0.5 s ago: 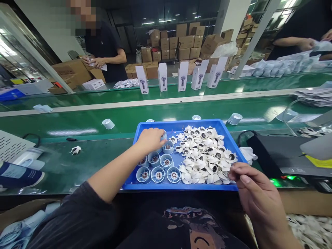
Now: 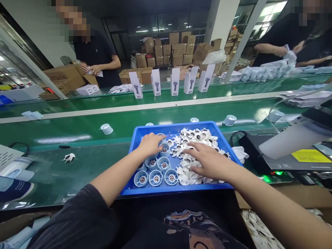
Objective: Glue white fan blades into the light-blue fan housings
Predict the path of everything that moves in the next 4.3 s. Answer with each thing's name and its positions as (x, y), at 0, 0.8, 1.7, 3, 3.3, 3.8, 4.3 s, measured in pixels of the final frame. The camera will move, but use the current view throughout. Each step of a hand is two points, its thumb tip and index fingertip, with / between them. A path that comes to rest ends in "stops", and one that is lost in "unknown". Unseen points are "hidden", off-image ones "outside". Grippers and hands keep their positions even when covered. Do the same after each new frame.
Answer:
left hand: (161, 146)/(165, 137) (161, 147)/(158, 143) stops
right hand: (189, 167)/(182, 153) (194, 160)/(185, 155) (205, 154)/(204, 148) (180, 185)/(173, 164) (178, 179)/(174, 165) (183, 166)/(182, 159) (212, 153)/(210, 151)

